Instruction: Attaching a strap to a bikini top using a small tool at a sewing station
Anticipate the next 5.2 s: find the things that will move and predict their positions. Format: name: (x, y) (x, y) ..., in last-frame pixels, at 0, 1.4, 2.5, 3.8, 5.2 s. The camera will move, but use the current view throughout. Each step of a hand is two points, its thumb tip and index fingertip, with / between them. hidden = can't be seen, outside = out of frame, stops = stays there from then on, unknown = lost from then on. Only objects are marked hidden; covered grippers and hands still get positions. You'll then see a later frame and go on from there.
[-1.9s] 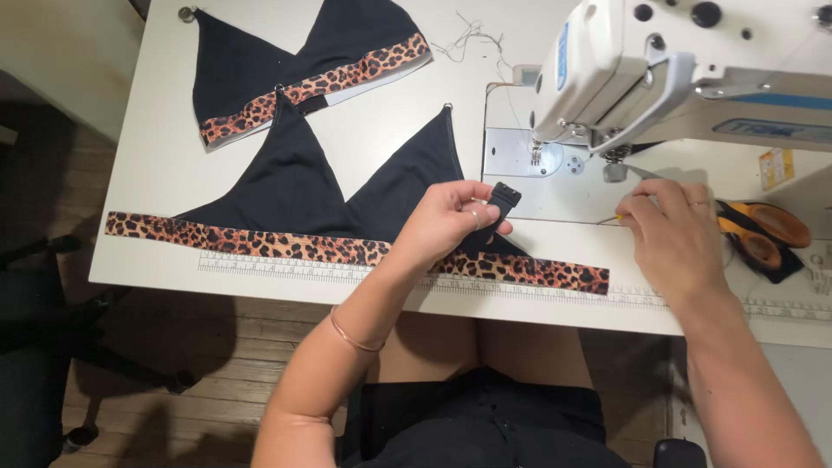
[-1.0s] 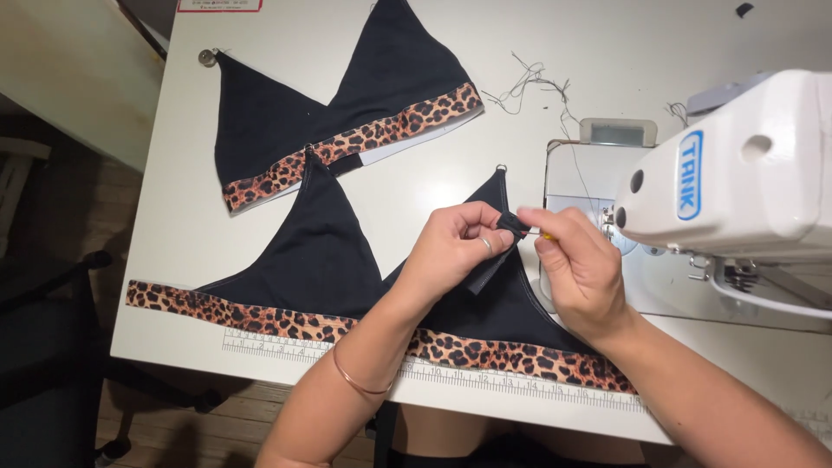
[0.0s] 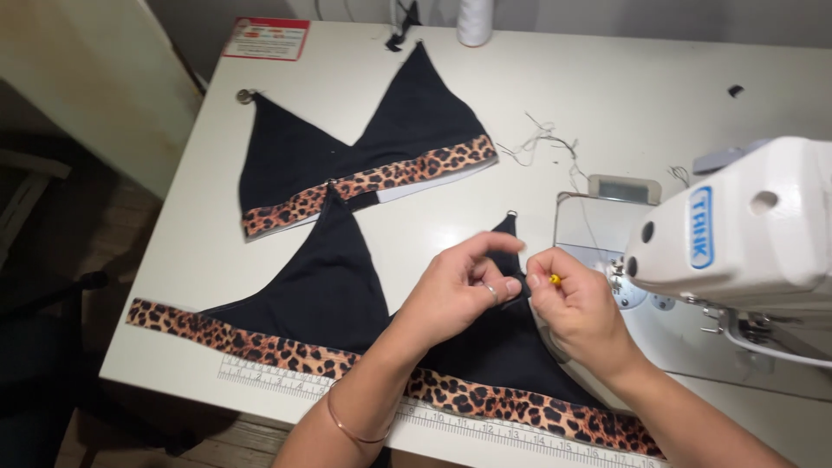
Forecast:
black strap with hook fastener: (510, 273) (519, 255) (491, 247) (501, 282) (502, 290)
yellow-handled seam ripper: (554, 279) (557, 266) (544, 254) (524, 276) (519, 282)
left hand: (514, 285)/(520, 251) (510, 265)/(514, 272) (494, 254)/(497, 257) (488, 277)/(507, 287) (489, 282)/(493, 295)
right hand: (537, 280)/(533, 291) (523, 258)/(521, 257) (533, 264)/(527, 245) (526, 279)/(525, 273) (522, 281)/(540, 294)

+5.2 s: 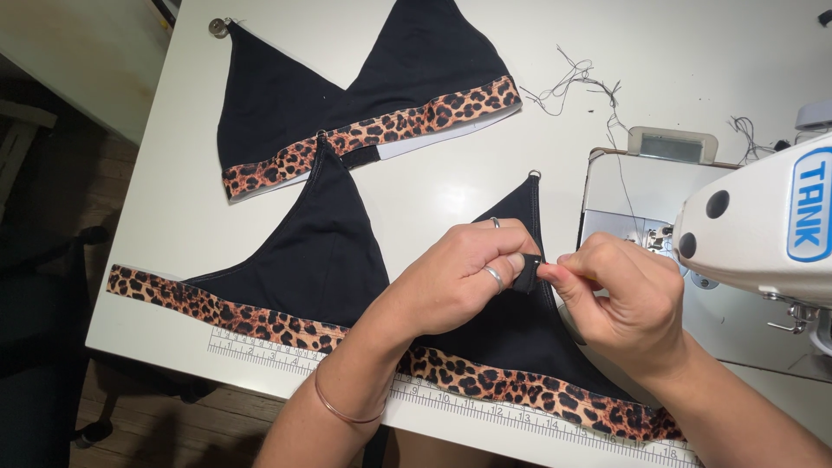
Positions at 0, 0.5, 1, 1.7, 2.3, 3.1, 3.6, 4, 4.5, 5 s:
black strap with hook fastener: (526, 273) (526, 274) (526, 281) (530, 286) stops
yellow-handled seam ripper: (546, 264) (544, 266) (546, 272) (549, 275) (562, 277) (584, 284) (555, 284) stops
left hand: (511, 264)/(515, 278) (508, 263)/(516, 278) (509, 269)/(531, 285) (525, 271)/(530, 299) (533, 269)/(528, 301) (524, 270)/(531, 293) (527, 277)/(538, 300) stops
right hand: (549, 262)/(569, 278) (547, 263)/(573, 286) (548, 272)/(568, 286) (548, 274)/(559, 286) (563, 274)/(566, 276) (555, 276)/(577, 290) (556, 287)/(576, 292) stops

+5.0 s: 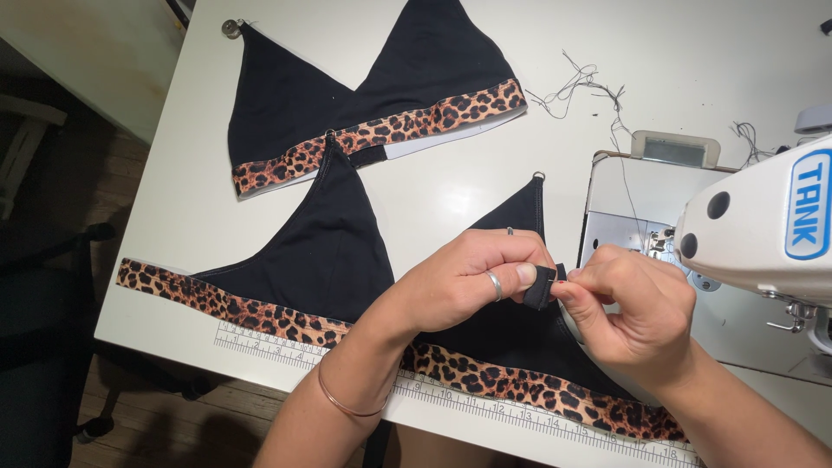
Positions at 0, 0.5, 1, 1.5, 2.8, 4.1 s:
black strap with hook fastener: (539, 287) (537, 290) (539, 289) (539, 291) (538, 289) (542, 267)
yellow-handled seam ripper: (562, 282) (556, 284) (560, 283) (558, 285) (558, 282) (600, 273)
left hand: (531, 274)/(538, 300) (530, 275)/(537, 302) (531, 275)/(535, 303) (530, 276)/(534, 305) (533, 274)/(537, 302) (523, 259)/(540, 266)

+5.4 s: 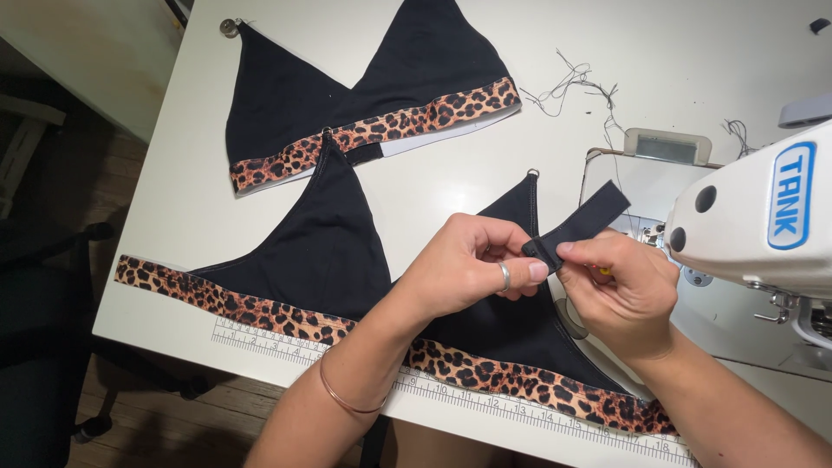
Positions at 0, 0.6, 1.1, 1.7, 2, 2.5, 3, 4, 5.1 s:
black strap with hook fastener: (562, 239) (534, 242) (527, 228) (534, 235) (532, 236) stops
yellow-handled seam ripper: (603, 272) (572, 255) (570, 236) (567, 246) (565, 247) (564, 249) (564, 257) (582, 260) (577, 281)
left hand: (545, 274)/(541, 273) (547, 255)/(549, 249) (534, 245)/(538, 237) (537, 251)/(543, 248) (536, 253)/(543, 250) (535, 254)/(542, 254) (538, 260)/(540, 263) (539, 261)/(548, 259) (532, 256)/(524, 260)
right hand: (554, 248)/(562, 250) (529, 253)/(542, 263) (579, 231)/(569, 229) (563, 244)/(572, 246) (564, 243)/(574, 248) (560, 244)/(569, 254) (569, 254)/(569, 261) (562, 259)/(564, 256) (566, 253)/(560, 262)

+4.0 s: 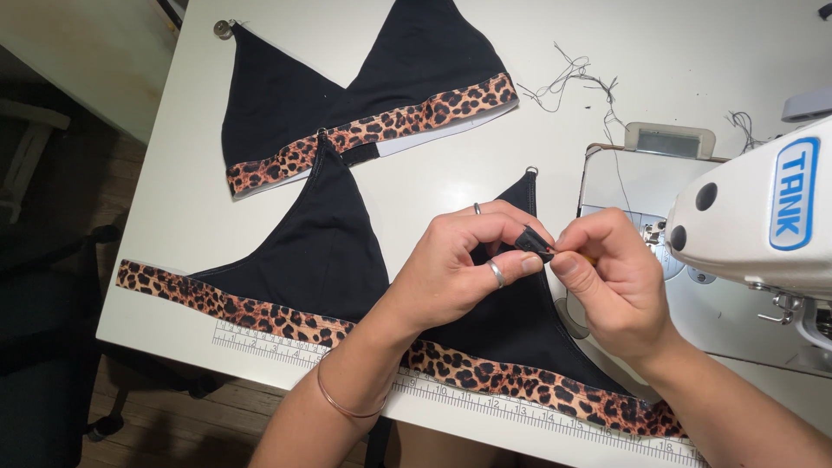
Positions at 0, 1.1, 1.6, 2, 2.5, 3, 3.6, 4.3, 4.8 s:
black strap with hook fastener: (533, 243) (528, 241) (517, 232) (528, 244) (528, 255) (520, 255) (531, 250) (519, 272) (521, 232)
yellow-handled seam ripper: (582, 257) (578, 279) (603, 255) (594, 276) (587, 272) (574, 289) (590, 236) (590, 244) (589, 249)
left hand: (537, 260)/(547, 257) (531, 255)/(522, 258) (516, 249)/(519, 245) (523, 257)/(522, 265) (521, 247)/(532, 243) (517, 231)/(525, 232) (525, 270)/(531, 266) (529, 249)/(524, 272) (531, 239)/(528, 253)
right hand: (562, 257)/(565, 253) (567, 250)/(560, 260) (576, 219)/(550, 212) (540, 247)/(543, 240) (548, 249)/(534, 270) (534, 262)/(526, 276) (550, 228)/(552, 247) (543, 254)/(534, 244) (559, 233)/(549, 237)

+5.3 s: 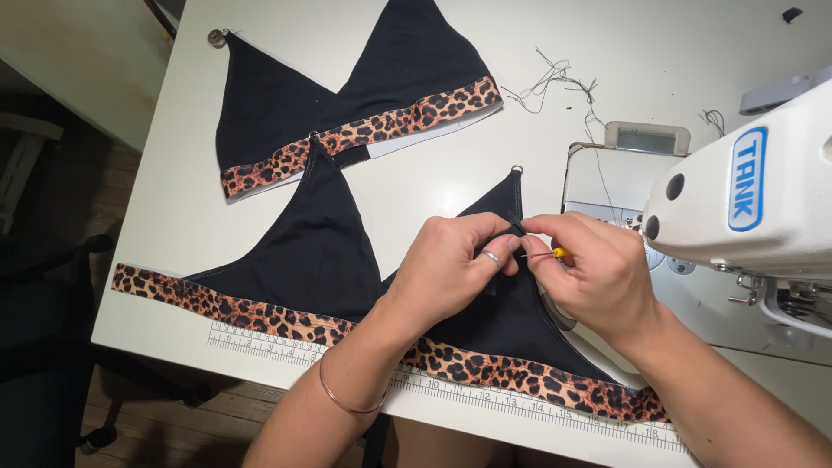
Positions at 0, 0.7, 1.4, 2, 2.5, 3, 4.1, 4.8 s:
black strap with hook fastener: (512, 237) (505, 232) (491, 218) (473, 203) (476, 203) (478, 204) (509, 229) (522, 249)
yellow-handled seam ripper: (558, 252) (572, 231) (558, 224) (537, 240) (533, 245) (533, 246) (557, 233) (564, 239)
left hand: (511, 237)/(517, 255) (501, 234)/(516, 229) (499, 220)/(505, 222) (481, 209)/(487, 212) (484, 210)/(488, 215) (486, 211)/(490, 216) (512, 234)/(518, 234) (521, 244)/(544, 242)
right hand: (533, 235)/(528, 234) (538, 231)/(532, 242) (548, 228)/(535, 214) (535, 241)/(523, 232) (529, 243)/(515, 226) (525, 244)/(511, 220) (530, 231)/(522, 241) (535, 229)/(529, 246)

